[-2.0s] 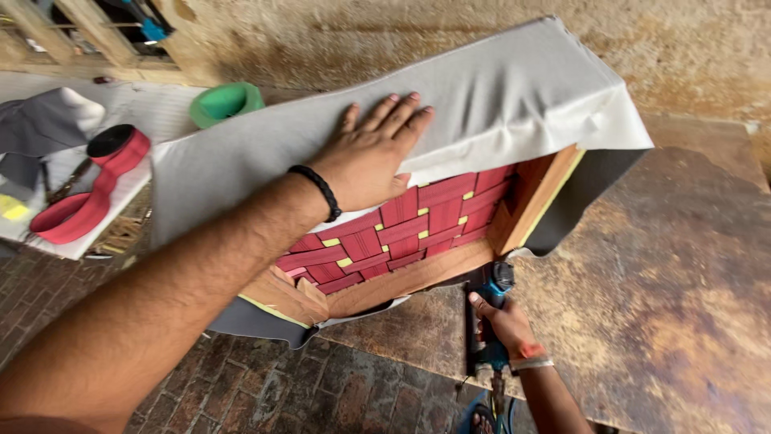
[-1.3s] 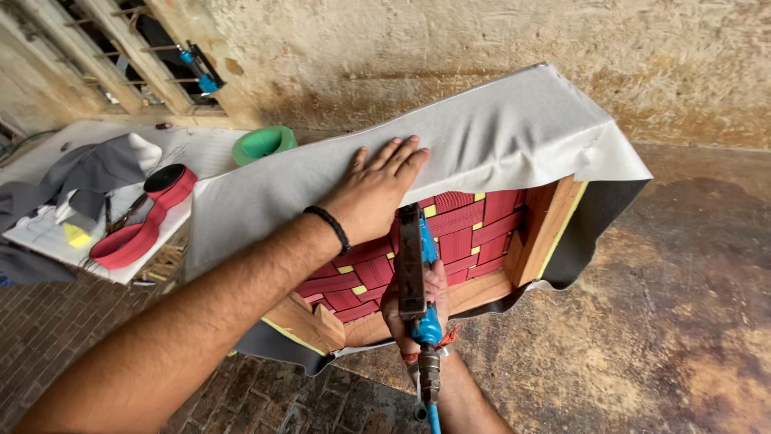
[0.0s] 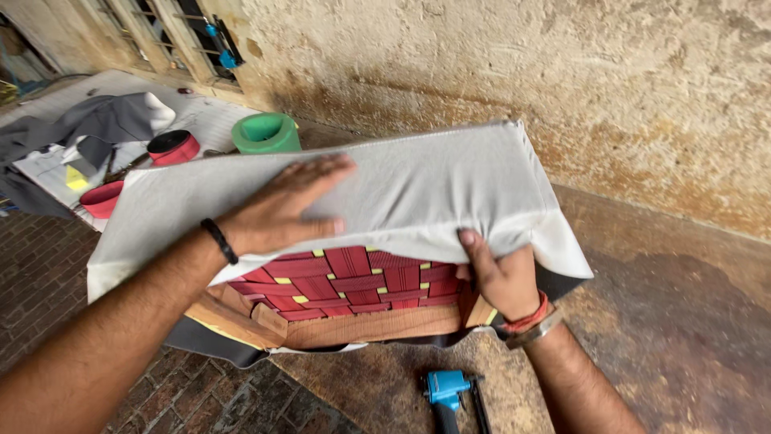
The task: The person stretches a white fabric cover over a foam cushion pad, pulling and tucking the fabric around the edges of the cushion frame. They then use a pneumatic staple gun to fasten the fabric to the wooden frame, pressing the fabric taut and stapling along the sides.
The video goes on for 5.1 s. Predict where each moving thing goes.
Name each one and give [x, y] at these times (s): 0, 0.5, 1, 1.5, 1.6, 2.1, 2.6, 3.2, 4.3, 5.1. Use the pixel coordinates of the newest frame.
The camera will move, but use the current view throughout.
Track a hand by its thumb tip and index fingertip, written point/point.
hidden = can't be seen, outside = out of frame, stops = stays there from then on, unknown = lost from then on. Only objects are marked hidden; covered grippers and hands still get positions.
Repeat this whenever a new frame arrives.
wooden cushion frame with white fabric cover: [343, 235] [348, 233] [349, 223] [327, 241] [329, 243] [322, 250] [324, 246] [328, 245] [347, 229] [351, 228]
blue pneumatic staple gun: [452, 400] [452, 400] [452, 400] [450, 429] [469, 421] [504, 396] [484, 307] [460, 295] [400, 315] [368, 413]
left hand: [338, 225]/[345, 163] [442, 134]/[448, 142] [479, 260]/[526, 176] [459, 214]/[536, 181] [460, 216]/[539, 183] [477, 221]/[543, 186] [468, 217]/[535, 184] [457, 230]/[520, 181] [319, 230]/[330, 170] [216, 237]/[215, 233]
right hand: [468, 235]/[466, 238] [461, 269]/[468, 243] [460, 262]/[461, 233] [437, 381]/[452, 375] [439, 423]/[460, 403] [486, 392]/[497, 385] [505, 306]/[493, 271] [490, 294]/[473, 280] [411, 302]/[390, 298] [283, 294]/[273, 259]

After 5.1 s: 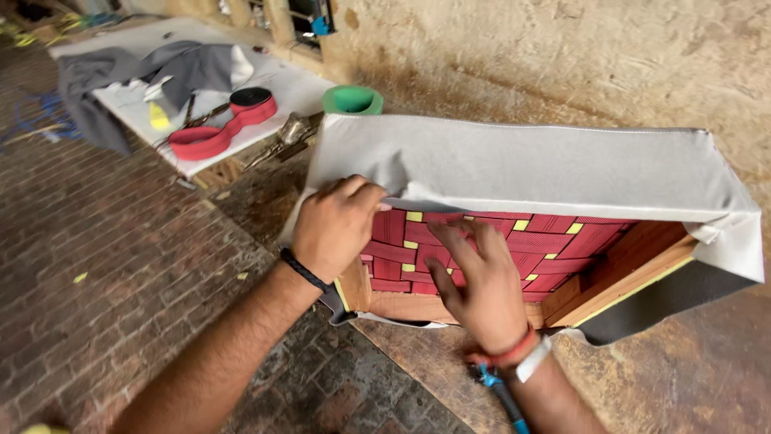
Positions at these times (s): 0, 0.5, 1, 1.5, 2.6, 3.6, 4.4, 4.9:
wooden cushion frame with white fabric cover: [518, 217] [504, 235] [491, 235] [494, 249] [500, 212] [500, 212] [486, 212] [500, 214]
blue pneumatic staple gun: [500, 392] [500, 392] [500, 392] [500, 392] [524, 401] [392, 275] [392, 276] [401, 274]
left hand: [373, 203]/[374, 199] [419, 265]/[417, 237] [432, 248]/[435, 244] [462, 177]/[492, 160] [406, 219]/[458, 185] [380, 185]/[453, 179] [350, 222]/[378, 165] [352, 221]/[384, 164]
right hand: [438, 269]/[441, 234] [437, 276]/[438, 243] [463, 253]/[458, 243] [435, 305]/[450, 312] [489, 404]/[518, 383] [406, 269]/[397, 269] [393, 262]/[375, 254] [398, 259]/[382, 254]

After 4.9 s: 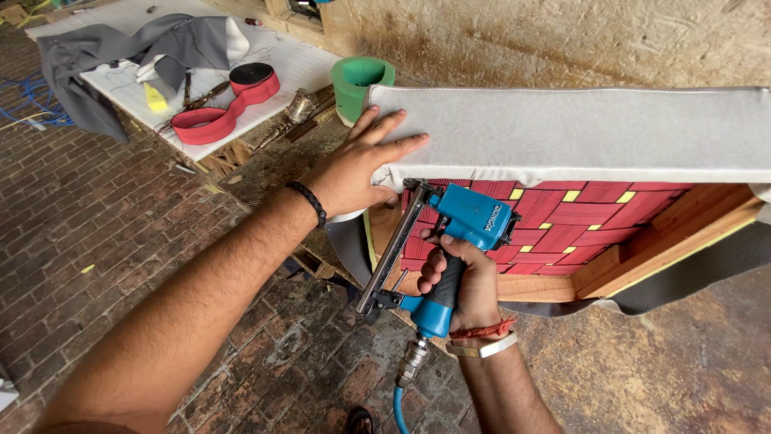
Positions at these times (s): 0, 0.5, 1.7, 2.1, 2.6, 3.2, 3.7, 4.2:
wooden cushion frame with white fabric cover: [554, 187] [553, 186] [561, 189] [557, 191] [556, 194] [526, 200] [513, 240] [535, 249]
blue pneumatic staple gun: [443, 253] [418, 247] [505, 257] [517, 258] [568, 303] [647, 422] outside outside
left hand: [391, 200]/[427, 138] [390, 189]/[435, 139] [502, 178]/[550, 144] [488, 180]/[546, 139] [485, 209]/[542, 138] [551, 195]/[636, 144] [594, 267]/[672, 233] [465, 274]/[502, 246]
right hand: [446, 238]/[426, 233] [410, 272]/[423, 255] [520, 257]/[511, 280] [527, 258]/[516, 282] [561, 288]/[540, 283] [607, 405]/[633, 395] outside outside

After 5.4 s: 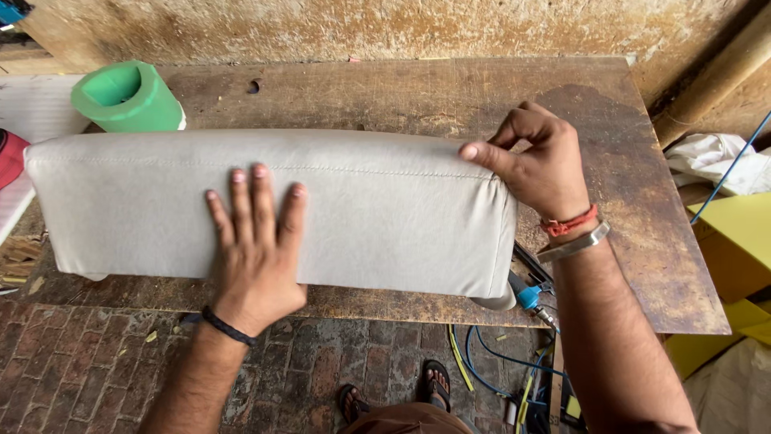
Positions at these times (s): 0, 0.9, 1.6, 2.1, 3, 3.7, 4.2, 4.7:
wooden cushion frame with white fabric cover: [277, 215] [288, 234] [304, 248] [303, 253] [309, 257] [326, 257] [343, 247] [468, 213]
left hand: [279, 269]/[291, 182] [232, 311]/[237, 317] [276, 321]/[244, 284] [336, 267]/[317, 232] [260, 299]/[213, 295] [229, 380]/[239, 389] [216, 329]/[237, 329] [313, 221]/[335, 228]
right hand: [475, 155]/[503, 155] [394, 261]/[381, 252] [347, 276]/[350, 237] [348, 256]/[362, 219] [337, 170]/[363, 160] [373, 172]/[373, 182] [419, 166]/[406, 174] [625, 156]/[599, 168]

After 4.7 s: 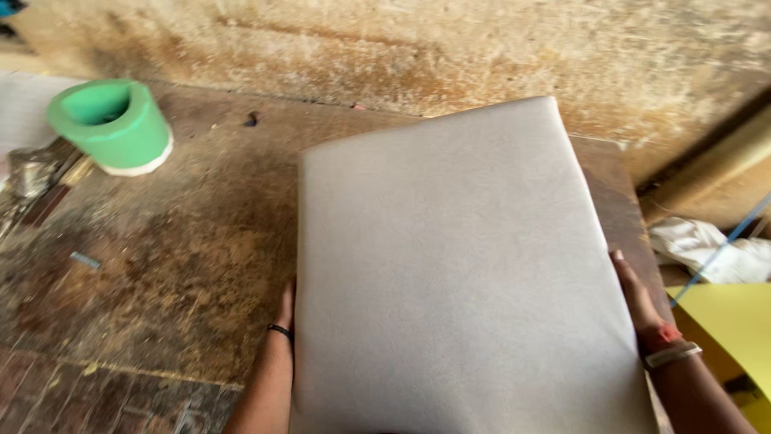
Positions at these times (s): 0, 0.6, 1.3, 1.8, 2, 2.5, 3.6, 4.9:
wooden cushion frame with white fabric cover: [458, 283] [466, 314] [371, 278] [300, 188] [294, 183] [286, 213] [270, 262] [269, 246]
left hand: [295, 269]/[317, 277] [327, 280]/[322, 270] [265, 403]/[250, 335] [241, 393]/[134, 335] [300, 327]/[197, 343] [131, 334]/[88, 321] [117, 338]/[52, 316] [277, 230]/[251, 185]
right hand: [618, 254]/[590, 256] [582, 278]/[562, 229] [342, 203]/[320, 142] [367, 54]/[391, 30] [374, 66]/[371, 57] [394, 140]/[394, 139] unknown

